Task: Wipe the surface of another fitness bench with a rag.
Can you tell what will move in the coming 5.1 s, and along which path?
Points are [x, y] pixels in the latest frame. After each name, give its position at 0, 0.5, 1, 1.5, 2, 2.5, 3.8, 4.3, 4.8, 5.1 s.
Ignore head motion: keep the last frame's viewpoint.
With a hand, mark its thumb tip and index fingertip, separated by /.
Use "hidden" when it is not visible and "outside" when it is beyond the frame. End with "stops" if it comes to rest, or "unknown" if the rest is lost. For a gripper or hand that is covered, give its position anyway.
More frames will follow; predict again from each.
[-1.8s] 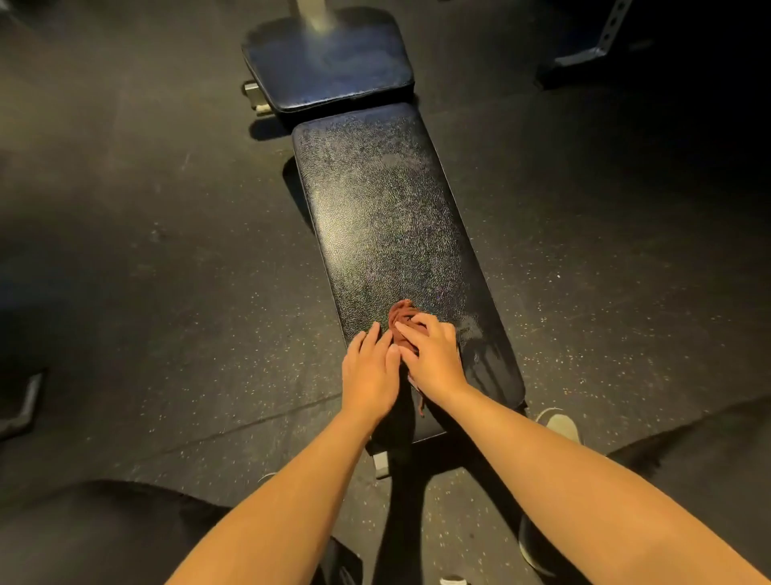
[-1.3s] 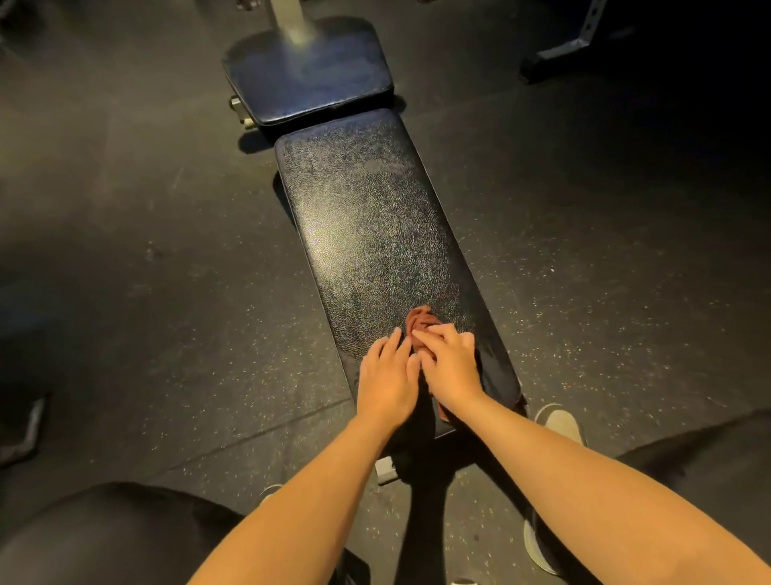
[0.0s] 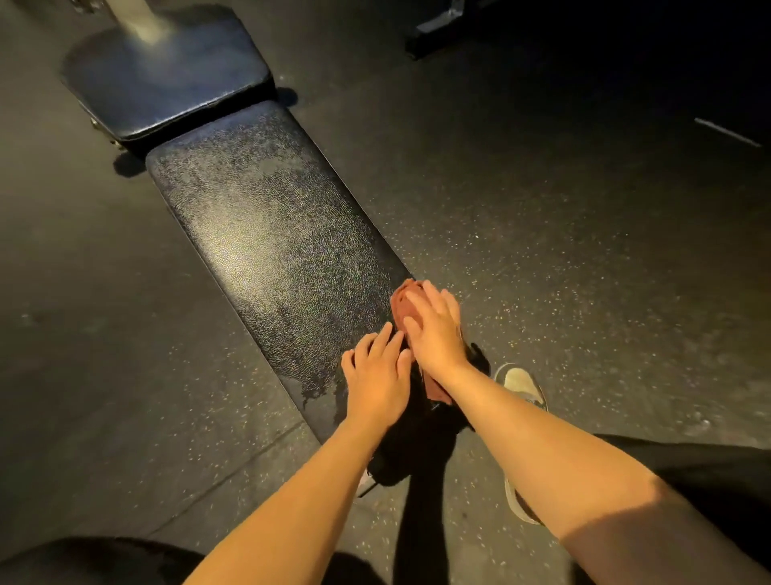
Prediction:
reddish-brown rag: [417, 323] [447, 354] [457, 366] [454, 395] [441, 404] [441, 399] [383, 430] [371, 408] [376, 401] [374, 399]
left hand: [405, 350]/[399, 330] [429, 382]/[423, 360] [426, 399]/[422, 373] [419, 414]/[417, 388] [417, 413]/[417, 388] [404, 424]/[401, 399] [345, 447]/[346, 406] [341, 439]/[335, 400] [338, 441]/[332, 398] [334, 441]/[326, 396]
right hand: [413, 316]/[408, 289] [453, 355]/[453, 321] [459, 365]/[462, 338] [461, 383]/[470, 358] [426, 421]/[426, 392] [438, 403]/[440, 376] [378, 442]/[375, 414] [377, 429]/[358, 400] [376, 416]/[355, 382] [380, 405]/[361, 377]

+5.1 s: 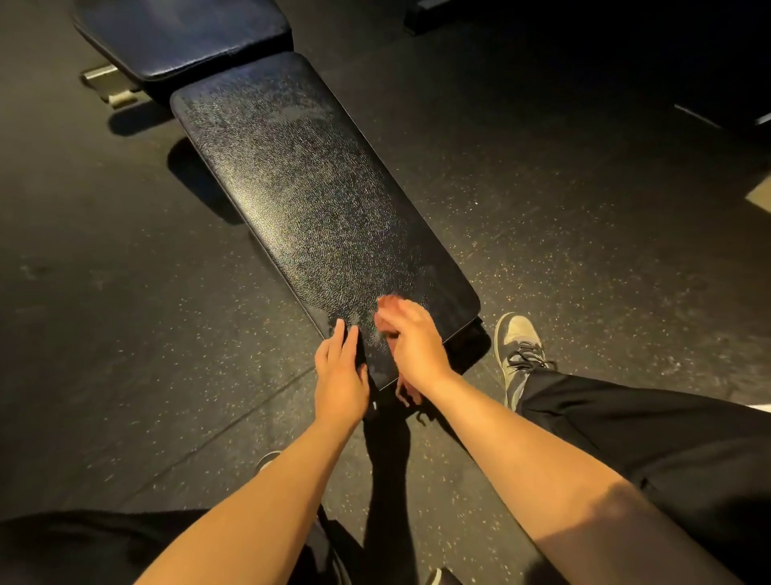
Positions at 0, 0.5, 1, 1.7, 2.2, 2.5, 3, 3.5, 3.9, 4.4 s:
reddish-brown rag: [394, 328] [376, 350] [372, 347] [396, 365] [393, 347] [398, 336] [375, 349] [382, 356] [388, 323] [340, 324]
left hand: [358, 364]/[350, 325] [358, 363]/[356, 327] [362, 359]/[357, 330] [397, 377]/[396, 345] [384, 345]/[390, 329] [361, 344]/[355, 323] [349, 342]/[351, 327] [356, 346]/[356, 330] [360, 352]/[361, 332] [325, 357]/[332, 338]
right hand: [400, 333]/[382, 309] [378, 356]/[367, 344] [377, 362]/[357, 342] [412, 334]/[406, 330] [390, 344]/[388, 325] [410, 315]/[406, 296] [380, 328]/[365, 320] [389, 356]/[375, 334] [382, 339]/[377, 319] [327, 320]/[322, 299]

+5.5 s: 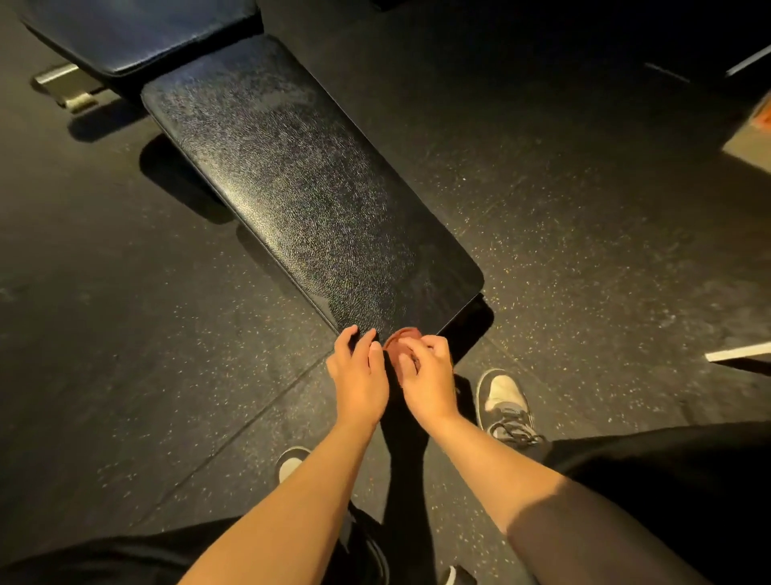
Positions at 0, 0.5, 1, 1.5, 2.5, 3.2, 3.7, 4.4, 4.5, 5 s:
reddish-brown rag: [402, 349] [411, 345] [378, 363] [316, 345] [333, 327] [373, 376] [360, 352] [317, 303] [317, 304] [310, 298]
left hand: [370, 344]/[372, 331] [381, 343]/[381, 329] [375, 365]/[376, 342] [313, 352]/[314, 333] [323, 326]/[324, 307] [364, 376]/[372, 359] [357, 358]/[357, 334] [317, 310]/[322, 291] [313, 307]/[319, 291] [313, 306]/[316, 288]
right hand: [406, 358]/[403, 344] [407, 356]/[406, 339] [391, 358]/[377, 343] [343, 333]/[331, 329] [386, 341]/[383, 329] [390, 351]/[386, 340] [386, 354]/[385, 341] [335, 292]/[333, 282] [336, 293]/[333, 282] [329, 294]/[332, 285]

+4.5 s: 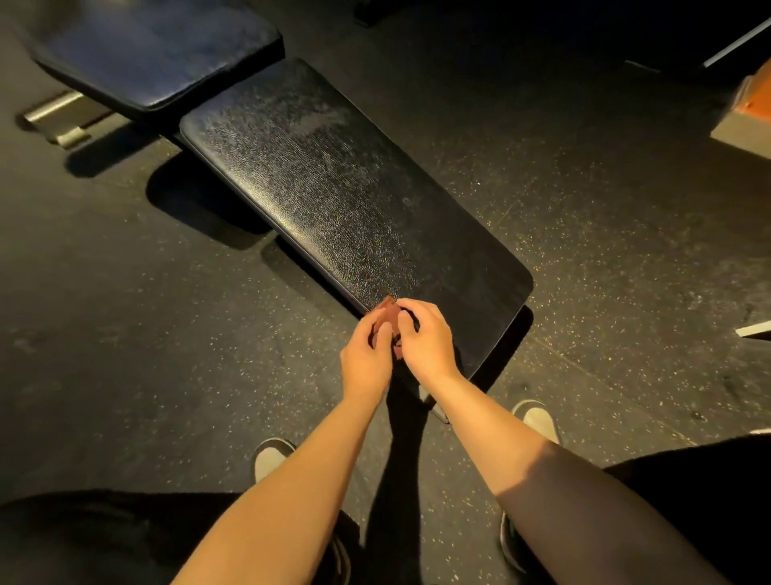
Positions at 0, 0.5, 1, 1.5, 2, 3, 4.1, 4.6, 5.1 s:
reddish-brown rag: [387, 323] [380, 318] [394, 324] [437, 322] [459, 341] [470, 264] [287, 226] [326, 263] [306, 253]
left hand: [384, 326]/[386, 310] [384, 325]/[384, 306] [395, 330]/[396, 309] [416, 330]/[431, 326] [431, 345]/[424, 323] [431, 273]/[428, 254] [283, 238]/[296, 220] [344, 275]/[334, 260] [322, 253]/[313, 241]
right hand: [406, 310]/[399, 299] [400, 311]/[397, 302] [412, 332]/[410, 318] [442, 333]/[439, 305] [461, 336]/[462, 327] [480, 269]/[485, 245] [326, 239]/[323, 228] [352, 252]/[348, 243] [359, 273]/[356, 263]

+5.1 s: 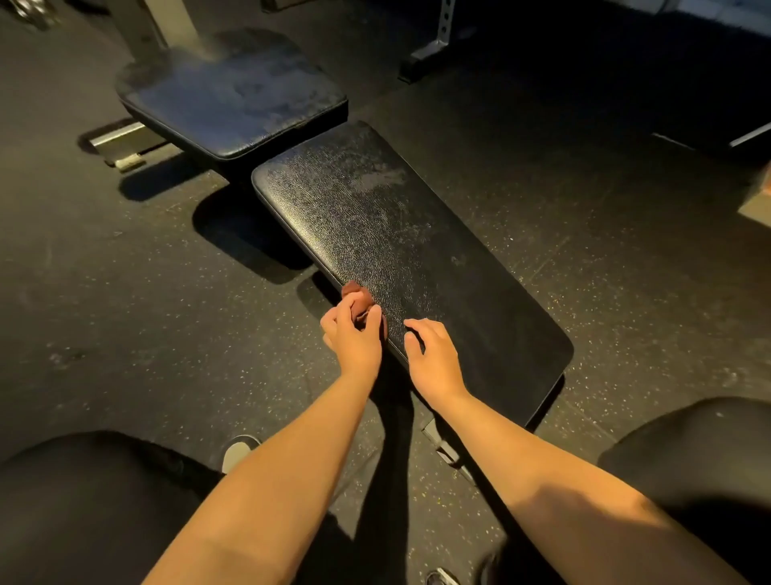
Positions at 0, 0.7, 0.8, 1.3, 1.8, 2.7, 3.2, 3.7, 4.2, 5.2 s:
reddish-brown rag: [360, 308] [365, 312] [384, 329] [372, 324] [342, 306] [322, 255] [308, 240] [323, 252] [376, 267] [412, 274]
left hand: [376, 309]/[369, 296] [374, 310]/[368, 297] [391, 337]/[390, 322] [378, 321]/[382, 310] [333, 300]/[354, 295] [327, 266]/[330, 257] [307, 248]/[315, 242] [324, 257]/[328, 249] [361, 264]/[378, 251] [389, 231]/[394, 222]
right hand: [410, 332]/[406, 320] [418, 346]/[415, 334] [426, 349]/[425, 338] [400, 346]/[405, 329] [348, 308]/[344, 291] [338, 260]/[340, 250] [338, 268]/[342, 256] [352, 285]/[359, 273] [372, 274]/[375, 253] [422, 240]/[424, 227]

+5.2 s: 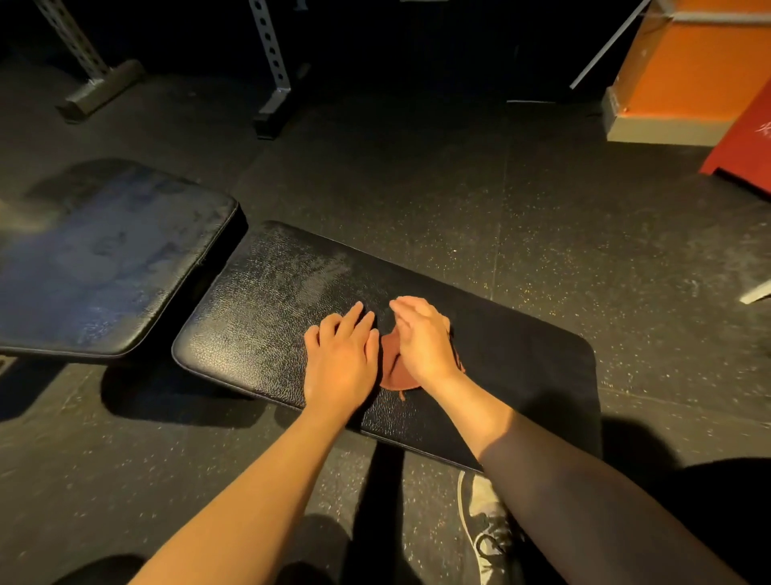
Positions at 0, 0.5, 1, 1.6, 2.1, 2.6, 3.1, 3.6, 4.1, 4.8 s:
reddish-brown rag: [412, 359] [414, 356] [415, 347] [413, 365] [331, 399] [200, 394] [202, 377] [186, 366] [239, 392] [197, 373]
left hand: [368, 332]/[364, 315] [366, 328]/[361, 318] [366, 328]/[361, 317] [348, 342]/[352, 332] [270, 408]/[272, 380] [189, 397]/[178, 378] [212, 381]/[191, 364] [185, 364]/[171, 349] [248, 395]/[240, 376] [207, 369]/[196, 349]
right hand: [404, 320]/[396, 303] [402, 316]/[391, 303] [413, 310]/[406, 294] [384, 339]/[374, 320] [310, 398]/[304, 364] [199, 378]/[188, 357] [238, 364]/[236, 346] [240, 376]/[237, 356] [262, 381]/[260, 360] [264, 385]/[264, 359]

